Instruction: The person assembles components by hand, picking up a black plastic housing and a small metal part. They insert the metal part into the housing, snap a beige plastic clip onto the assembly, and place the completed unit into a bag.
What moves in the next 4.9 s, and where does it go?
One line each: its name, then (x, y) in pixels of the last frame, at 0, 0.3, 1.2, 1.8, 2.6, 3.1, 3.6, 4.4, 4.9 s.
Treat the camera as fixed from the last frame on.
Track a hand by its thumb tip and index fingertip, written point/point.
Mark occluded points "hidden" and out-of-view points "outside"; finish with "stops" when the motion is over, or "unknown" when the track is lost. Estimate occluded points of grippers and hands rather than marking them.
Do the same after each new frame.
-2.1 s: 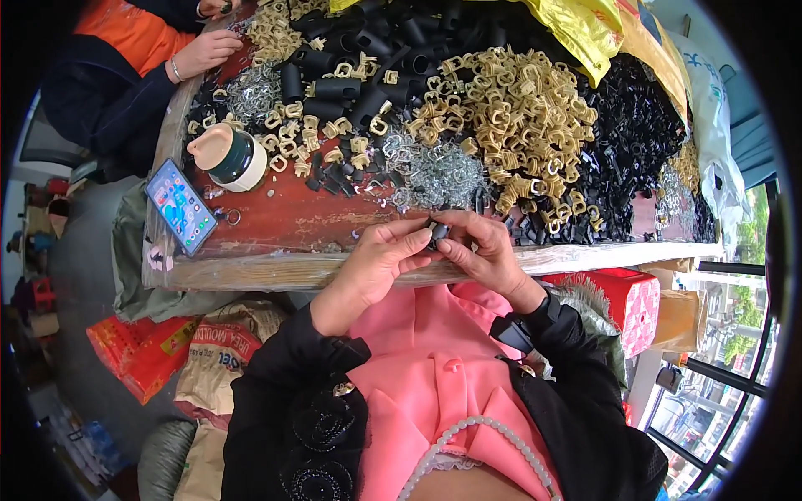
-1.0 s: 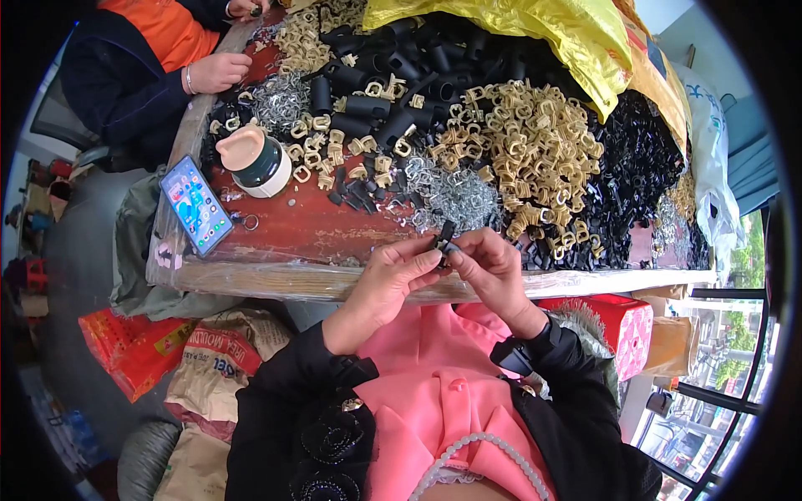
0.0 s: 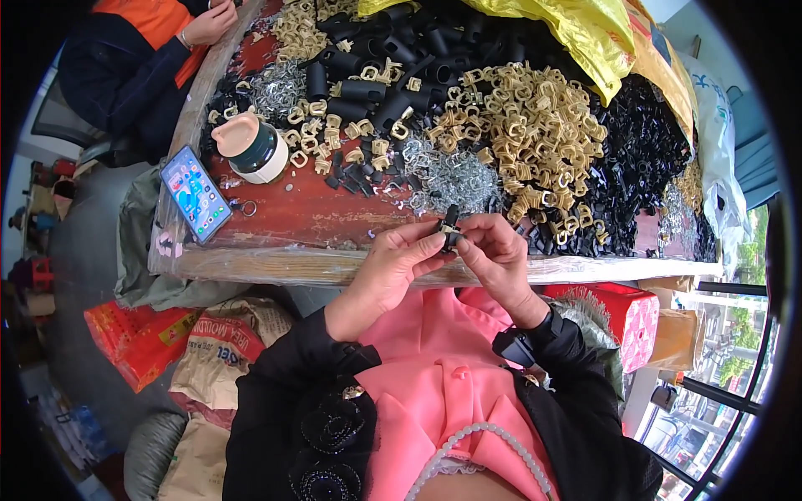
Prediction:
black plastic housing with beige clip: (449, 229) (447, 228) (448, 233) (452, 225) (433, 239) (391, 219) (374, 230) (387, 223) (410, 249)
black plastic tube: (362, 91) (362, 91) (362, 91) (362, 91) (362, 91) (362, 91) (364, 99) (477, 100) (439, 249)
left hand: (434, 235)/(443, 225) (437, 236)/(447, 224) (437, 236)/(445, 221) (437, 235)/(448, 221) (424, 236)/(439, 232) (373, 226)/(387, 213) (361, 240)/(372, 224) (370, 230)/(382, 215) (398, 248)/(414, 231)
right hand: (461, 244)/(463, 227) (468, 241)/(471, 224) (459, 253)/(460, 232) (449, 246)/(460, 226) (430, 254)/(441, 235) (410, 148)/(410, 133) (381, 113)/(378, 87) (499, 92)/(479, 87) (433, 213)/(418, 224)

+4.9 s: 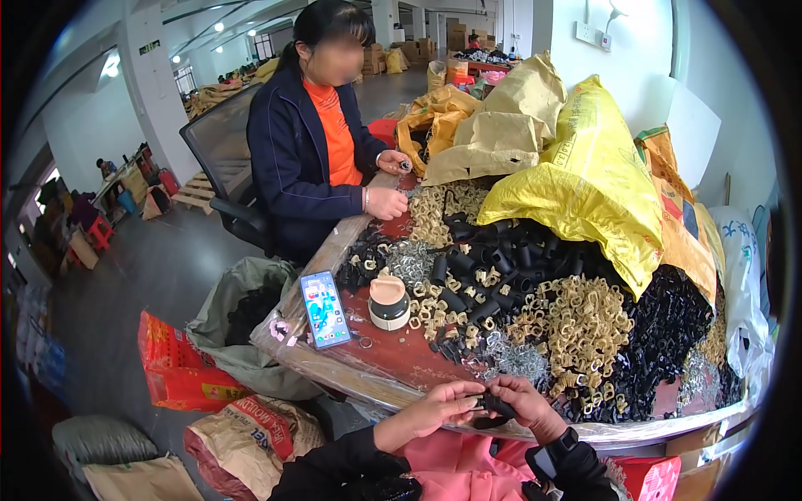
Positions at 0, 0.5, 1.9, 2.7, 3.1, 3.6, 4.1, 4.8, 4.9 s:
black plastic housing with beige clip: (480, 401) (486, 406) (478, 408) (481, 415) (482, 414) (483, 417) (490, 415) hidden hidden
black plastic tube: (499, 405) (501, 409) (500, 409) (502, 414) (503, 415) (504, 417) (507, 417) (501, 424) (505, 415)
left hand: (473, 398)/(485, 390) (480, 411)/(490, 407) (476, 405)/(482, 399) (481, 411)/(488, 407) (479, 408)/(488, 405) (485, 413)/(492, 408) (489, 411)/(495, 406) (497, 406)/(502, 400) (497, 404)/(502, 397)
right hand: (500, 381)/(487, 387) (500, 389)/(488, 390) (492, 423)/(493, 400) (493, 425)/(495, 410) (493, 426)/(499, 405) (492, 430)/(497, 410) (493, 426)/(499, 409) (492, 446)/(489, 398) (499, 436)/(496, 389)

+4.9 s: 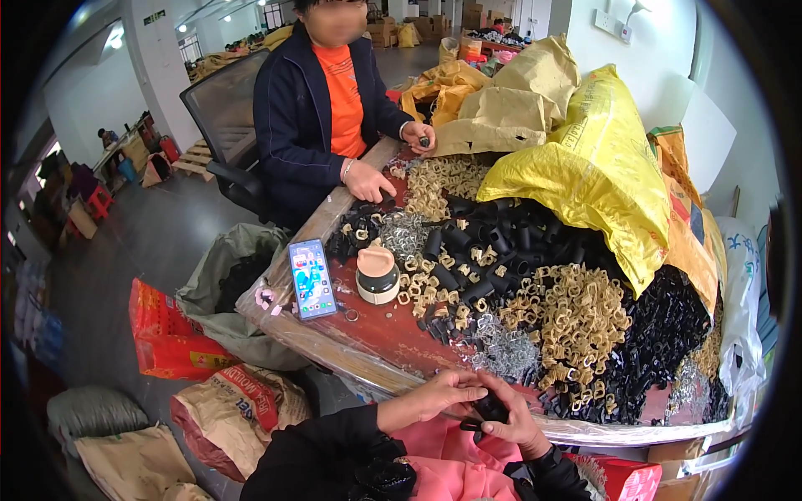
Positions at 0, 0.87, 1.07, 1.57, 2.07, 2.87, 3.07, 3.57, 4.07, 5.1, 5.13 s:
black plastic housing with beige clip: hidden (482, 370) (482, 369) (487, 378) (481, 397) hidden hidden hidden hidden hidden hidden
black plastic tube: (490, 407) (491, 384) (491, 386) (496, 394) (494, 408) hidden hidden hidden hidden hidden hidden
black plastic housing: hidden hidden hidden hidden hidden hidden hidden (633, 357) (577, 371) (423, 365) (425, 366)
left hand: (483, 394)/(489, 387) (482, 383)/(485, 362) (482, 386)/(484, 365) (486, 395)/(489, 368) (479, 353)/(488, 346) (485, 361)/(487, 350) (498, 363)/(501, 352) (502, 363)/(504, 352) (514, 384)/(520, 379) (433, 372)/(434, 367) (436, 375)/(437, 369)
right hand: (481, 428)/(483, 378) (515, 381)/(492, 346) (531, 373)/(490, 346) (537, 380)/(492, 359) (534, 394)/(481, 381) (596, 496)/(580, 499) outside (630, 365)/(640, 354) (567, 383)/(581, 366) (471, 367)/(475, 364) (471, 367)/(475, 364)

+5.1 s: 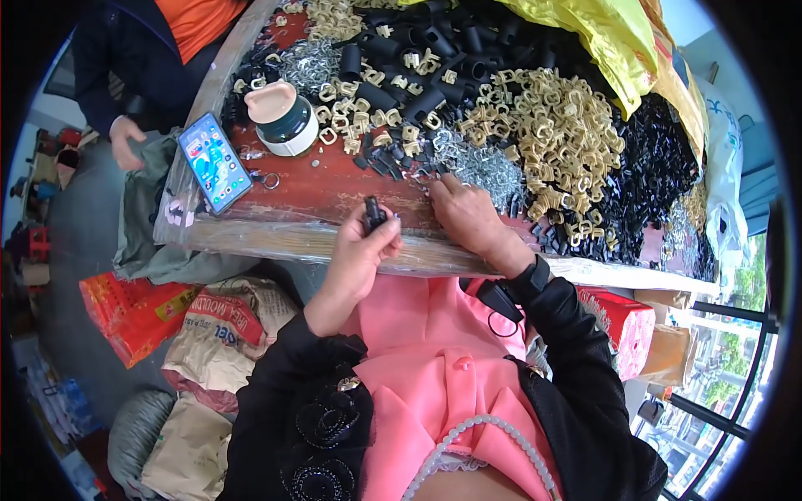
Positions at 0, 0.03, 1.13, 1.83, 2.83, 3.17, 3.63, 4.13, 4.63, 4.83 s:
black plastic housing: (373, 215) (376, 217) (446, 236) (441, 230) (470, 221) (470, 239) (471, 246) (470, 237) (467, 231) (464, 233)
small metal spring: (429, 187) (430, 186) (463, 236) hidden (483, 224) hidden hidden hidden hidden hidden
left hand: (388, 221)/(388, 215) (394, 225)/(393, 216) (464, 237)/(460, 231) (463, 229)/(455, 225) (457, 217)/(470, 215) (460, 230)/(474, 229) (466, 252)/(479, 248) (461, 241)/(472, 238) (457, 237)/(467, 232) (454, 238)/(464, 234)
right hand: (436, 203)/(440, 197) (437, 203)/(442, 198) (473, 233)/(464, 232) (470, 231)/(462, 233) (489, 231)/(491, 226) (484, 249)/(487, 241) (478, 262)/(480, 253) (513, 239)/(518, 231) (526, 219)/(529, 212) (522, 221)/(524, 216)

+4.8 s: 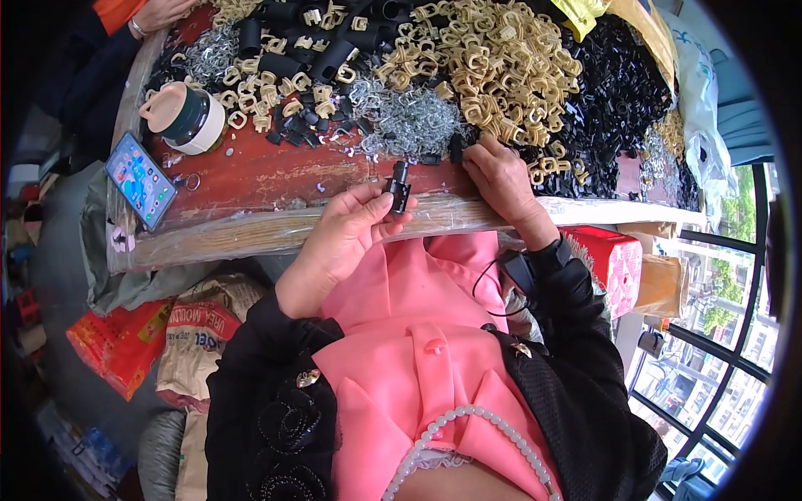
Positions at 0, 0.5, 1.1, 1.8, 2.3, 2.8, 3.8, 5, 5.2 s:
black plastic housing: (397, 188) (402, 182) (412, 165) (404, 166) (404, 174) (428, 181) (410, 190) (421, 194) (413, 194)
small metal pin: hidden hidden hidden (421, 175) (441, 178) (430, 196) (412, 197) hidden hidden
left hand: (385, 196)/(400, 188) (388, 191)/(403, 182) (400, 175)/(413, 165) (390, 177)/(406, 164) (390, 186)/(403, 172) (411, 197)/(424, 187) (395, 201)/(408, 188) (407, 202)/(418, 198) (398, 206)/(410, 198)
right hand: (471, 163)/(472, 157) (469, 163)/(473, 159) (432, 178)/(433, 168) (429, 169)/(425, 173) (441, 180)/(443, 182) (437, 203)/(444, 197) (421, 195)/(427, 196) (429, 210)/(440, 202) (418, 208)/(427, 201)

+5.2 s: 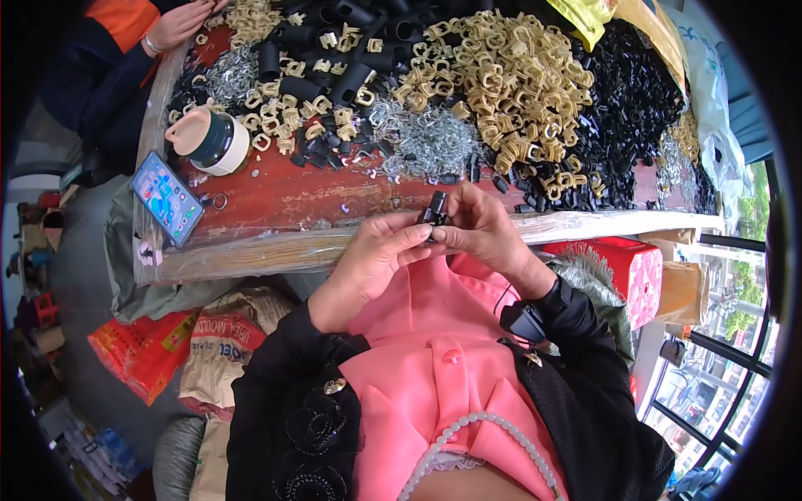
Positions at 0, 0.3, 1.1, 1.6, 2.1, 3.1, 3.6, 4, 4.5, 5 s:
black plastic housing: (435, 215) (376, 205) (388, 186) (434, 197) (422, 193) (436, 208) (444, 211) (419, 210) (416, 210) (421, 204)
beige plastic clip: hidden hidden (436, 165) (448, 198) (439, 194) (448, 212) (445, 222) (419, 215) stops
left hand: (420, 227)/(432, 218) (365, 219)/(379, 207) (377, 200)/(389, 189) (421, 206)/(437, 198) (405, 201)/(424, 197) (423, 218)/(432, 207) (433, 217)/(442, 213) (407, 213)/(422, 213) (404, 213)/(420, 212) (409, 212)/(420, 204)
right hand: (439, 229)/(448, 221) (429, 192)/(431, 181) (436, 174)/(442, 167) (453, 194)/(447, 197) (450, 202)/(453, 195) (456, 197)/(456, 207) (458, 203)/(461, 205) (472, 168)/(485, 160) (475, 168)/(484, 164) (480, 166)/(485, 163)

